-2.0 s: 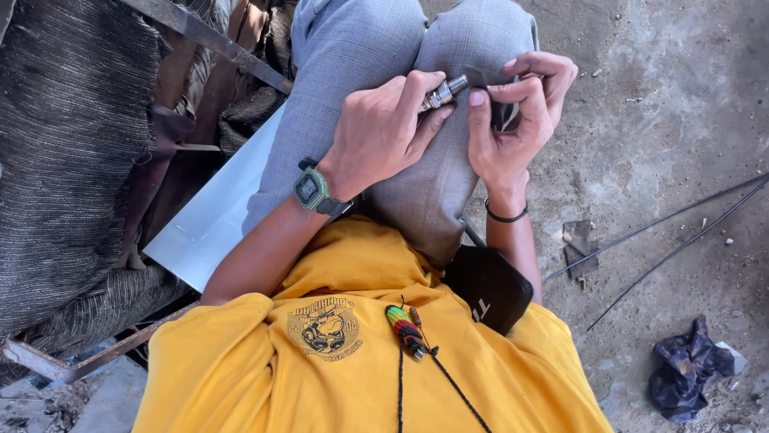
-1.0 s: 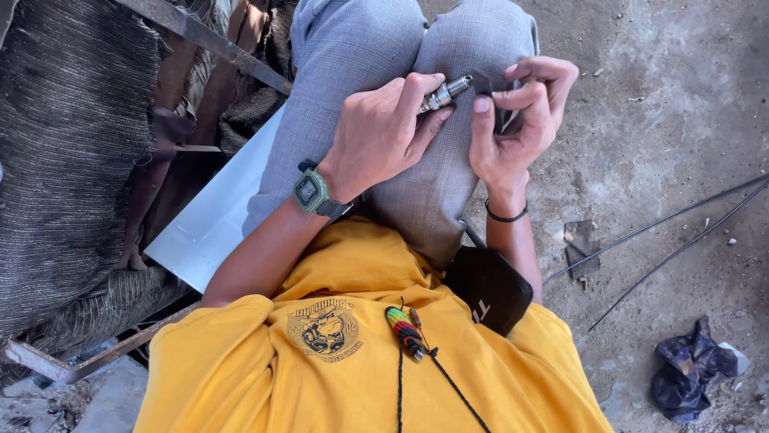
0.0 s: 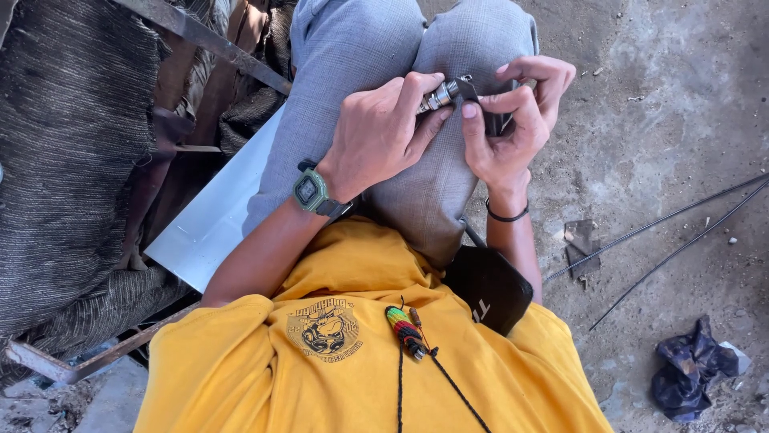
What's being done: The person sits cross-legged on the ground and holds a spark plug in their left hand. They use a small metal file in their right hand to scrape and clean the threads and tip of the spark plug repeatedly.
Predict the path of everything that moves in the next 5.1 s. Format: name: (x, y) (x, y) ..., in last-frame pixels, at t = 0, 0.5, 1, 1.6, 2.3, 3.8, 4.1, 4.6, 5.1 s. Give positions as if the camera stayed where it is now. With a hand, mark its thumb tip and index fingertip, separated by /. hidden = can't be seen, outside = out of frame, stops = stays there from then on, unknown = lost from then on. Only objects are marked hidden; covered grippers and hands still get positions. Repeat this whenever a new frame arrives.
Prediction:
small flat dark metal file: (477, 99) (479, 97) (478, 96) (486, 84) (490, 85) (481, 91) stops
right hand: (475, 102)/(485, 107) (478, 100)/(489, 108) (479, 98)/(490, 106) (486, 90)/(494, 97) (492, 90)/(499, 98) (481, 95)/(491, 100) (487, 102)/(494, 104) (485, 108)/(493, 111) (486, 102)/(495, 105)

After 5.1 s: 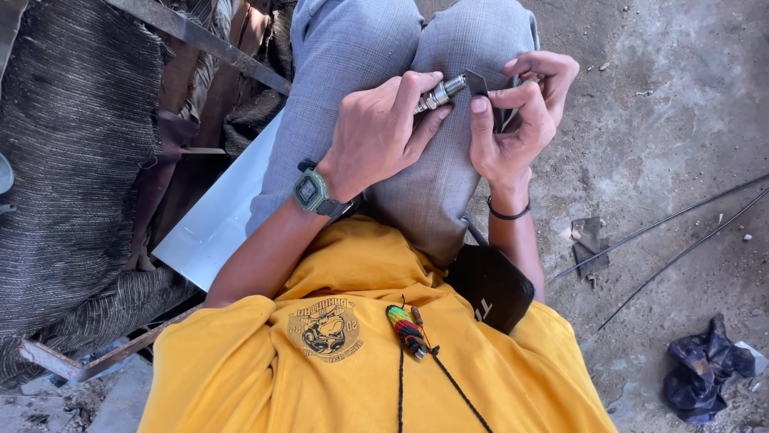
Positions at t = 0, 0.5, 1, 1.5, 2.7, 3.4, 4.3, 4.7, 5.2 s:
right hand: (483, 99)/(493, 102) (494, 84)/(499, 95) (491, 96)/(497, 102) (493, 92)/(498, 96) (498, 92)/(502, 99) (492, 99)/(500, 104) (490, 108)/(500, 112) (486, 105)/(495, 112) (495, 100)/(500, 109)

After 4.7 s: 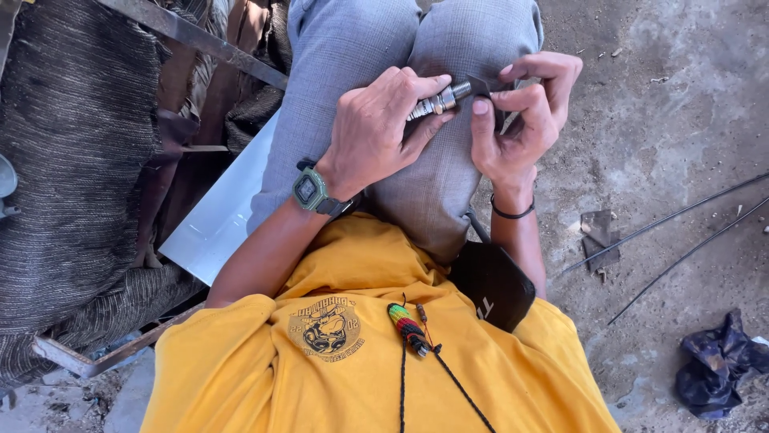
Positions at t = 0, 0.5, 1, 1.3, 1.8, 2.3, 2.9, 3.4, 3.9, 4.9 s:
small flat dark metal file: (484, 91) (493, 84) (493, 82) (492, 83) (495, 81) (498, 79) (492, 86) (496, 81) (496, 80) (503, 93)
right hand: (485, 100)/(496, 107) (495, 95)/(501, 103) (494, 94)/(502, 100) (495, 92)/(501, 100) (494, 88)/(500, 99) (500, 89)/(504, 98) (494, 97)/(504, 102) (499, 89)/(505, 98) (499, 89)/(504, 98) (506, 107)/(513, 108)

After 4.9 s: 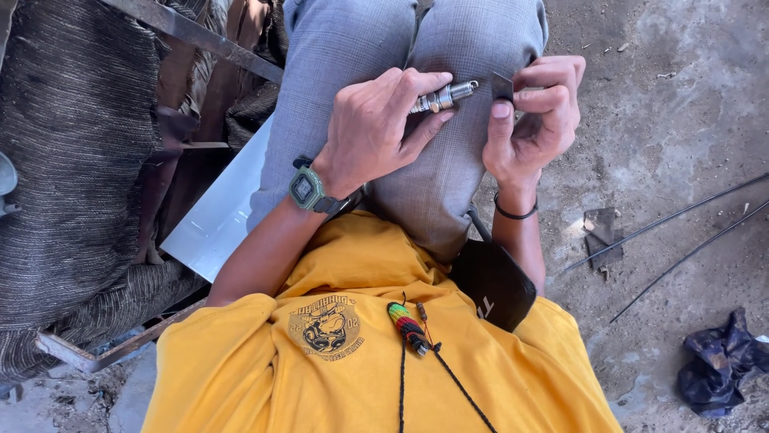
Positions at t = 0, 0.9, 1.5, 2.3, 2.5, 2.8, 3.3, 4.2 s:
silver spark plug: (442, 97) (357, 93) (287, 79) (166, 178) (278, 130) (368, 133) (429, 142) (415, 132)
small flat dark metal file: (503, 90) (464, 96) (437, 97) (456, 98) (459, 90) (502, 157) (469, 158) (469, 140)
left hand: (451, 108)/(444, 77) (358, 107)/(364, 86) (289, 98)/(292, 65) (185, 202)/(160, 151) (289, 158)/(278, 111) (388, 143)/(370, 108) (451, 154)/(427, 127) (437, 143)/(412, 116)
right hand: (507, 104)/(515, 105) (459, 102)/(472, 99) (432, 100)/(446, 99) (460, 109)/(473, 109) (462, 103)/(475, 106) (484, 170)/(506, 147) (465, 167)/(489, 168) (457, 142)/(488, 156)

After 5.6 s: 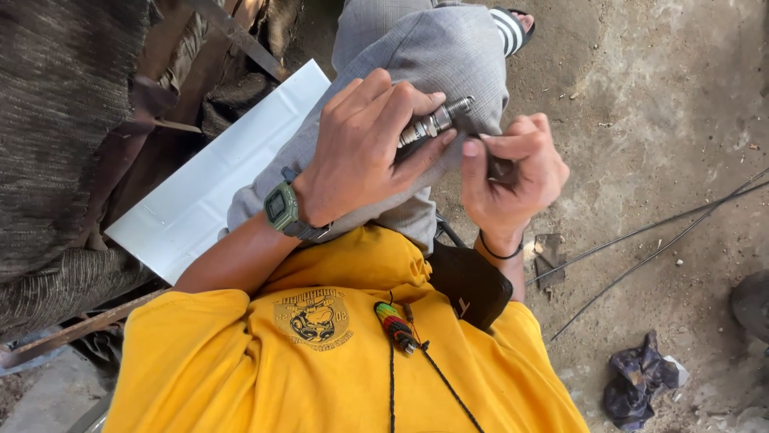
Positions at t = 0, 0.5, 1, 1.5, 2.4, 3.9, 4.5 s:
small flat dark metal file: (483, 141) (498, 127) (484, 131) (491, 132) (486, 133) (491, 130) (481, 137)
right hand: (472, 141)/(490, 156) (490, 123)/(508, 144) (476, 128)/(494, 143) (487, 137)/(503, 152) (478, 137)/(494, 150) (487, 131)/(501, 143) (471, 136)/(492, 151)

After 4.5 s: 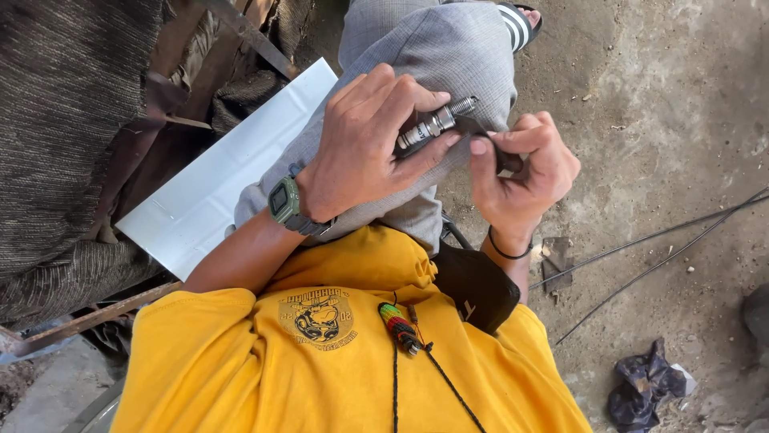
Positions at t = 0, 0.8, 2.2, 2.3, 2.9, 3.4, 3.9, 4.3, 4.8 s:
small flat dark metal file: (490, 141) (506, 127) (497, 133) (498, 130) (494, 132) (495, 132) (490, 128) stops
left hand: (461, 131)/(437, 104) (455, 129)/(432, 102) (453, 123)/(429, 108) (452, 124)/(429, 107) (452, 125)/(429, 108) (449, 123)/(430, 106) (446, 120)/(435, 100) (442, 116)/(431, 99) (440, 116)/(431, 98)
right hand: (481, 139)/(501, 154) (501, 126)/(518, 144) (486, 134)/(505, 150) (490, 135)/(509, 153) (484, 136)/(502, 152) (481, 139)/(504, 153) (478, 133)/(499, 146) stops

